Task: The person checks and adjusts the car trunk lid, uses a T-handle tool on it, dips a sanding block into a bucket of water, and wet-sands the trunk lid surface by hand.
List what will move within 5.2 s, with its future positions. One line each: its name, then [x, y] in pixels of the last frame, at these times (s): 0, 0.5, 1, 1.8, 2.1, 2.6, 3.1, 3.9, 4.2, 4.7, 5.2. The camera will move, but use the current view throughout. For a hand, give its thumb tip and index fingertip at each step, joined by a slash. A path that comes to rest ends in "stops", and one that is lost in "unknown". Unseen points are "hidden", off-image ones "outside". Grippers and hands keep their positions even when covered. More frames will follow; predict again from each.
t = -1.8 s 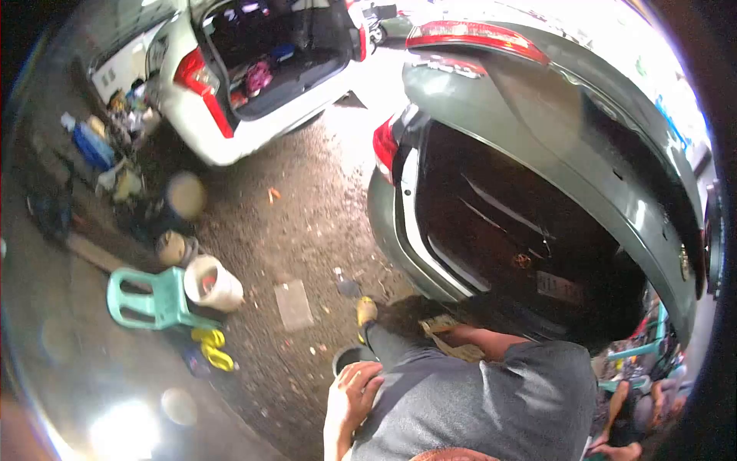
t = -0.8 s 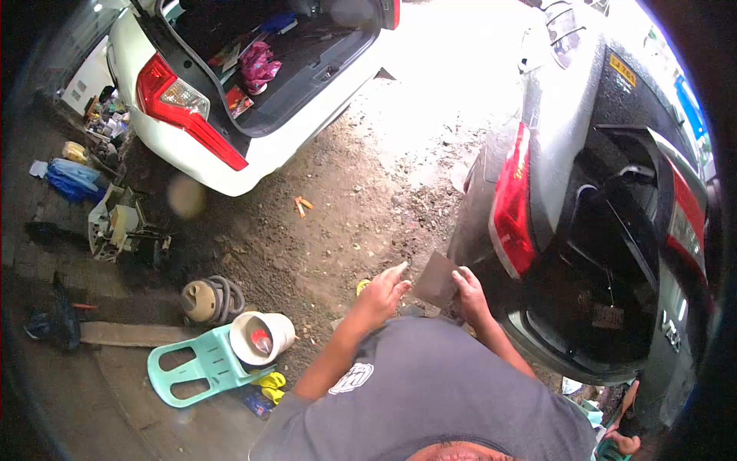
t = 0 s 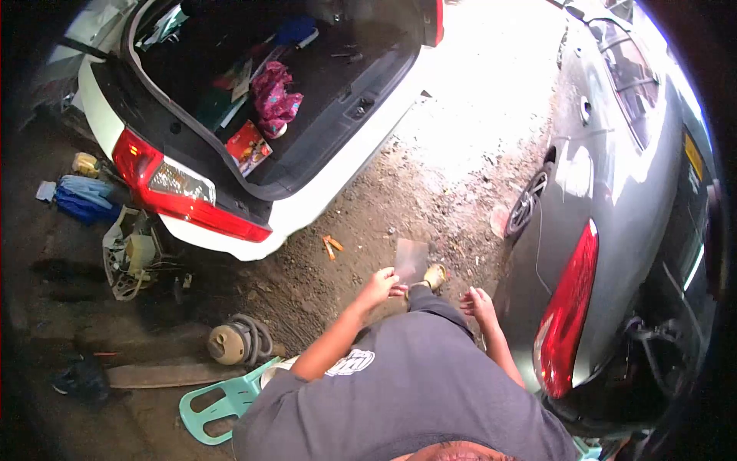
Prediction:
small flat rectangular sheet: [411, 260] [356, 148] [318, 92] hidden hidden hidden hidden hidden hidden hidden hidden
gray-green car trunk lid: hidden hidden hidden hidden hidden hidden hidden [606, 411] [602, 394] [610, 398] [607, 403]
left hand: [396, 275]/[402, 276] [348, 160]/[348, 156] [320, 100]/[319, 102] [446, 177]/[444, 186] [470, 231]/[460, 236] [641, 380]/[664, 366] unknown
right hand: [473, 288]/[467, 294] [498, 269]/[488, 281] [429, 298]/[423, 304] [399, 330]/[394, 332] [411, 342]/[408, 343] outside unknown

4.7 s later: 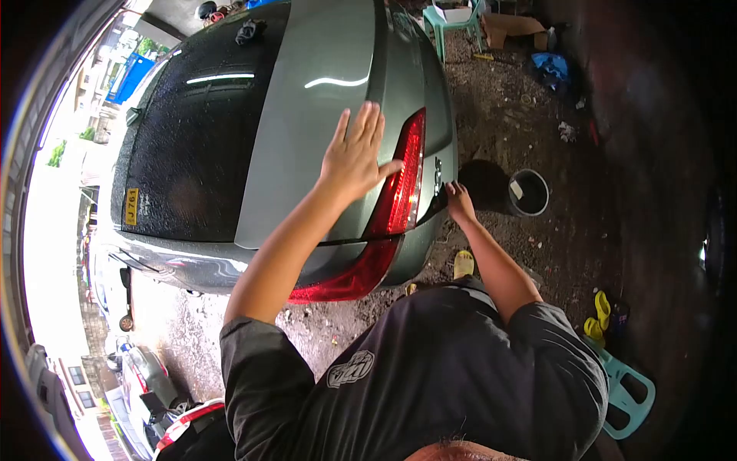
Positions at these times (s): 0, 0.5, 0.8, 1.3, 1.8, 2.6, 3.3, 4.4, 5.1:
gray-green car trunk lid: [366, 104] [372, 106] [370, 111] [378, 113] [369, 99] [375, 101] [339, 109] [359, 71] [359, 71]
left hand: [402, 165]/[380, 114] [385, 229]/[367, 178] unknown
right hand: [449, 187]/[450, 182] [446, 188]/[448, 181] [447, 185]/[454, 180] [451, 209]/[456, 203] [459, 257]/[469, 248] [351, 219]/[361, 181] [346, 280]/[351, 246] [565, 333]/[563, 338] [587, 227]/[586, 229]

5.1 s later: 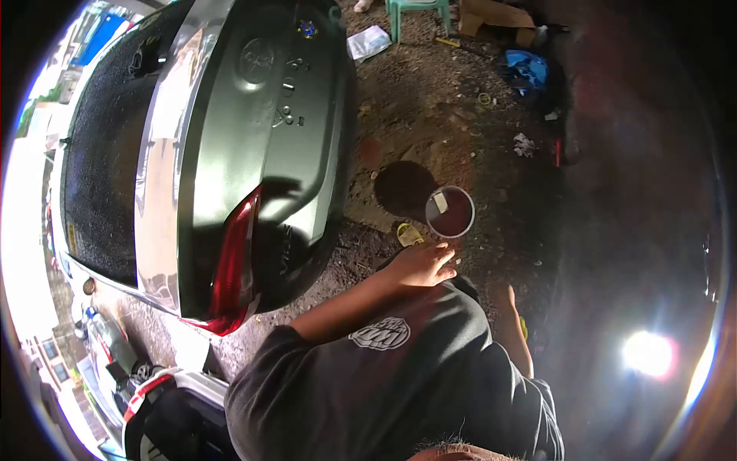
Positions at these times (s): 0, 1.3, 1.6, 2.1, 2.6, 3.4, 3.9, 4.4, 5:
gray-green car trunk lid: [219, 115] [219, 115] [219, 115] [219, 115] [219, 115] [219, 115] [251, 96] [250, 84] [232, 63]
left hand: [453, 275]/[450, 252] [460, 172]/[442, 179] [460, 132]/[459, 154] [382, 53]/[397, 61] [316, 52]/[314, 56] outside outside outside outside
right hand: [486, 287]/[487, 286] [566, 186]/[564, 188] [526, 143]/[524, 143] [462, 43]/[463, 47] outside outside outside/[300, 4] outside outside

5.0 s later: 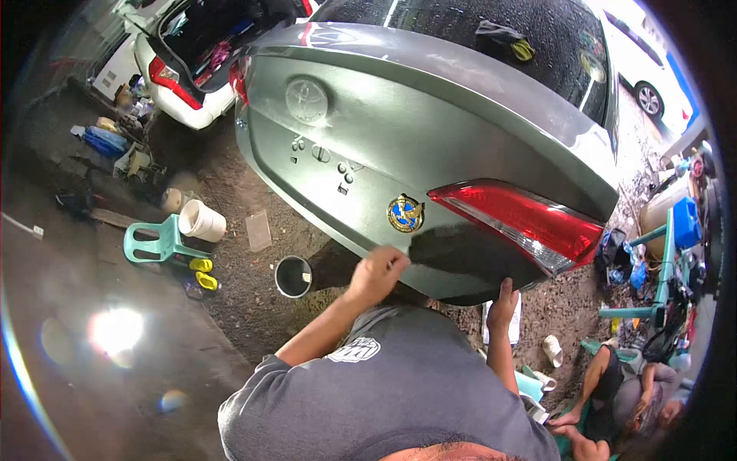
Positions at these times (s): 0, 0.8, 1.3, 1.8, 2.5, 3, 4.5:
gray-green car trunk lid: [357, 127] [417, 147] [432, 154] [422, 159] [433, 157] [486, 202] [486, 202]
metal T-handle tool: hidden hidden hidden hidden hidden [506, 446] outside
left hand: [402, 259]/[399, 257] [310, 142]/[330, 102] [307, 146]/[331, 111] [307, 135]/[330, 100] [305, 146]/[304, 129] [345, 326]/[337, 323] [508, 421]/[517, 412]
right hand: [508, 279]/[503, 270] [503, 278]/[495, 277] [498, 284]/[498, 282] [469, 299]/[474, 296] [471, 403]/[464, 402] [509, 453]/[502, 456] [550, 446]/[551, 439]

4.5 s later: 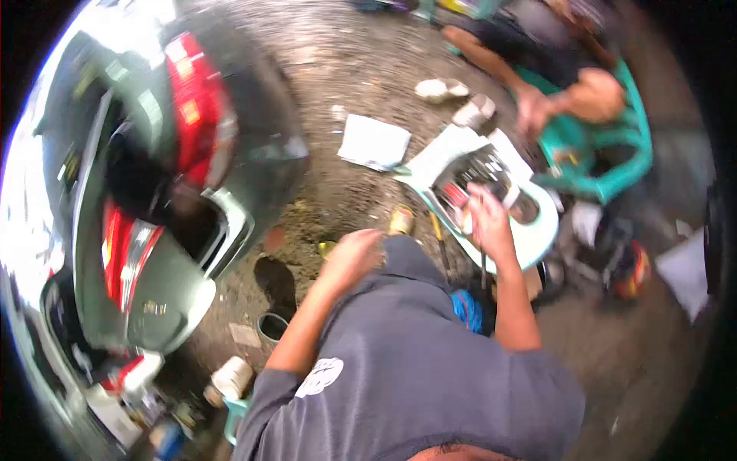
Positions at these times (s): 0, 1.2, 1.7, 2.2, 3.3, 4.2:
gray-green car trunk lid: [127, 282] [122, 309] [124, 282] [123, 283] [122, 288] [121, 290]
metal T-handle tool: [484, 256] [114, 340] [108, 347] [112, 347] [110, 342] [121, 347]
left hand: [375, 259]/[377, 237] [189, 357]/[190, 344] [185, 334]/[188, 328] stops
right hand: [474, 203]/[469, 191] [160, 366]/[153, 358] [135, 366]/[124, 360] [137, 364]/[126, 361] [138, 361]/[127, 355] [143, 362]/[133, 359]

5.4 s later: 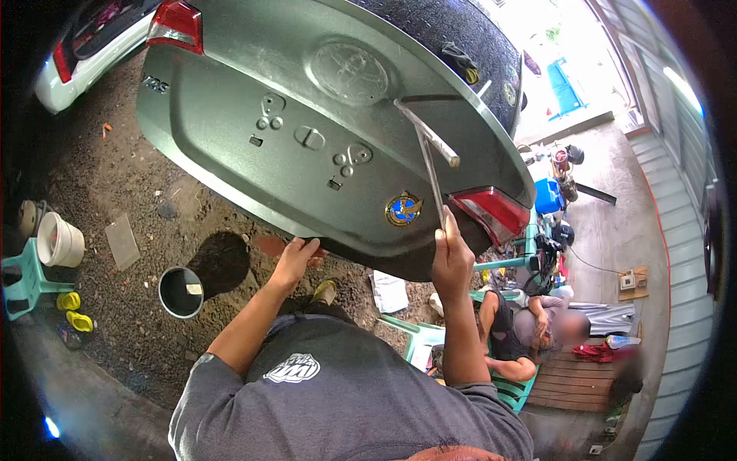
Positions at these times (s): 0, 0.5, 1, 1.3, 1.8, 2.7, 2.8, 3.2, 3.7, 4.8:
gray-green car trunk lid: [335, 100] [333, 99] [330, 94] [330, 94] [338, 107] [307, 119] [304, 121] [293, 126] [317, 119] [340, 108]
metal T-handle tool: [427, 156] [421, 171] [560, 203] [560, 198] [549, 205] [527, 199] [526, 198] [555, 192] [469, 85] [309, 76]
left hand: [316, 241]/[320, 239] [318, 241]/[320, 246] [316, 211]/[318, 189] [374, 158]/[351, 110] [359, 105]/[320, 65] unknown
right hand: [443, 234]/[450, 212] [438, 243]/[444, 221] [519, 253]/[503, 244] [552, 228]/[544, 213] [558, 229]/[550, 230] [542, 224]/[540, 230] [544, 222]/[541, 229] [553, 203]/[547, 203] [471, 187]/[460, 168] [354, 172]/[358, 149]

